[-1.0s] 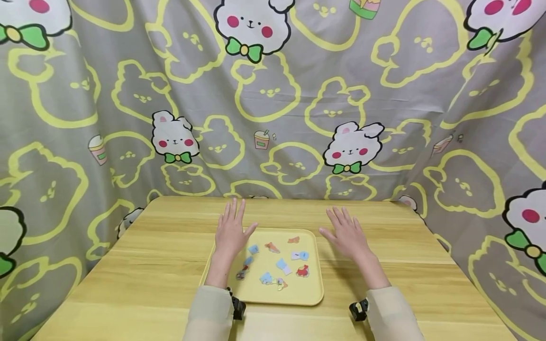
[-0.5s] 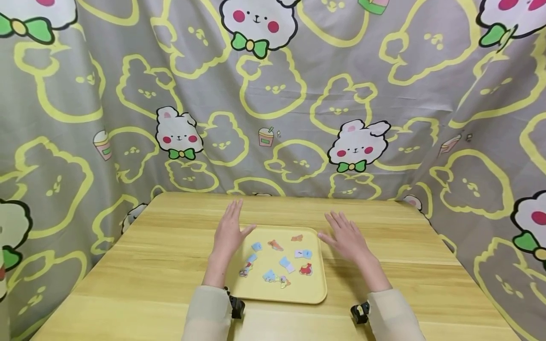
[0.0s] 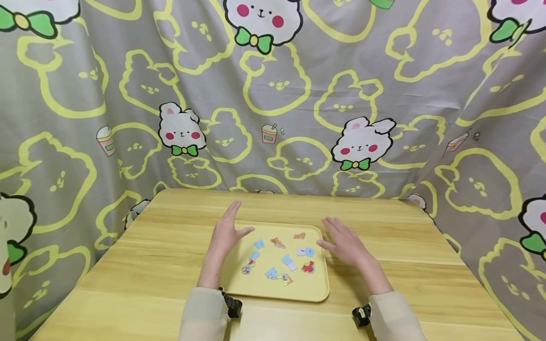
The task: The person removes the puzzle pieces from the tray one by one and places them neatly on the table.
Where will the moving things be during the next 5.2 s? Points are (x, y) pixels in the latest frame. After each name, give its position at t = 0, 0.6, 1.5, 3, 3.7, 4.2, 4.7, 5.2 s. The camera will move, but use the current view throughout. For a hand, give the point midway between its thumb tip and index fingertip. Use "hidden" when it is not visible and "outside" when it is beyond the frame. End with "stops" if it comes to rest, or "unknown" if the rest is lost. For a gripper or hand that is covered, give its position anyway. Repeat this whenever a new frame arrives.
white and blue patterned puzzle piece: (305, 252) (305, 252) (305, 252) (304, 249) (302, 248) (304, 240) (307, 235) (311, 234)
left hand: (246, 216) (237, 221) (225, 235) (220, 245) unknown
right hand: (322, 230) (318, 238) (311, 250) (309, 252) (306, 251) (308, 247) (311, 241) (316, 240)

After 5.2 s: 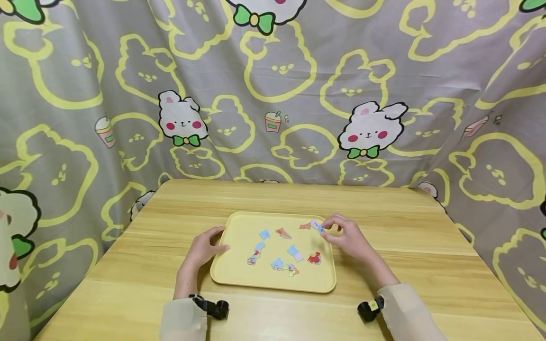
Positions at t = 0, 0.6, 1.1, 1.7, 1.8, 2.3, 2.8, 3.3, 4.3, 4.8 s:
white and blue patterned puzzle piece: (317, 226) (327, 225) (334, 227) (343, 227) (344, 227) (350, 229) (351, 233) (350, 238) (349, 243) (349, 244)
right hand: (322, 233) (331, 233) (339, 233) (348, 235) (349, 235) (355, 237) (357, 240) (356, 245) (357, 249) (356, 249)

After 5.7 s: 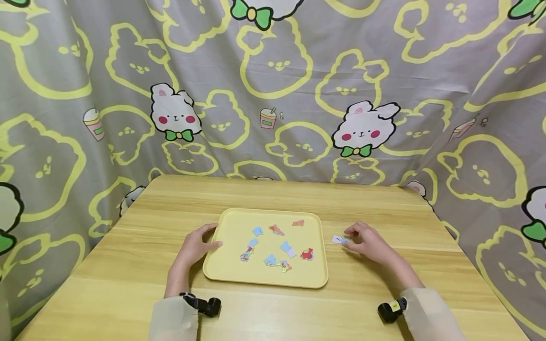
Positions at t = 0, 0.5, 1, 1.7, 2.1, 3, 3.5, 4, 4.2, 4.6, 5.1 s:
red puzzle piece: (307, 255) (307, 255) (307, 255) (307, 255) (307, 255) (306, 253) (306, 250) (308, 242) (308, 240) (310, 239) (317, 238)
right hand: (345, 241) (333, 243) (321, 247) (312, 253) (310, 256) (310, 255) (309, 252) (311, 245) (312, 244) (313, 243) (321, 242)

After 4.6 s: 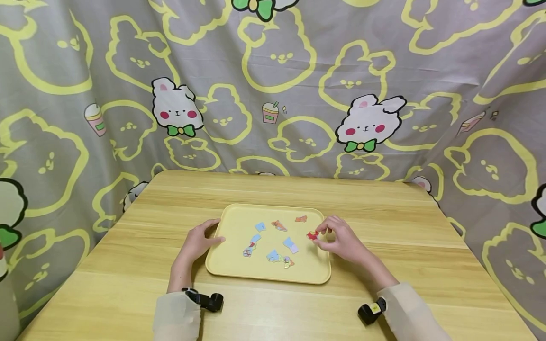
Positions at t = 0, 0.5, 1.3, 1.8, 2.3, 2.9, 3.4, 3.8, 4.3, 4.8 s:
red puzzle piece: (313, 235) (320, 234) (331, 235) (338, 234) (348, 234) (356, 235) (364, 235) (369, 236) (373, 237) (373, 240)
right hand: (316, 239) (324, 238) (334, 238) (342, 238) (352, 238) (360, 239) (368, 239) (373, 241) (378, 241) (378, 243)

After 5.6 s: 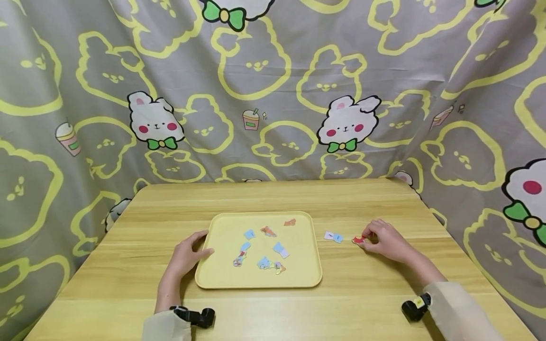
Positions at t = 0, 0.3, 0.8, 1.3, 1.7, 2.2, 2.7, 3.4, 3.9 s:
right hand: (364, 243) (364, 244) (363, 244) (362, 242) (355, 237) (333, 237) (315, 238) (290, 247) (282, 252)

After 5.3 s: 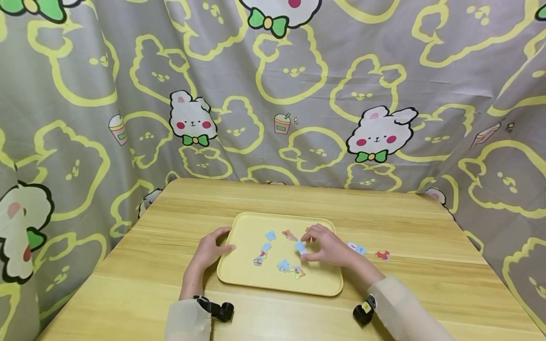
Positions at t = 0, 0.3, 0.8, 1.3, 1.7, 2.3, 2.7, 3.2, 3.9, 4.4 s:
light blue and lilac puzzle piece: (302, 249) (303, 245) (304, 242) (312, 241) (321, 240) (338, 239) (352, 240) (365, 241) (382, 244) (397, 247)
right hand: (302, 253) (302, 248) (304, 245) (311, 243) (321, 242) (340, 241) (353, 242) (366, 244) (384, 247) (398, 250)

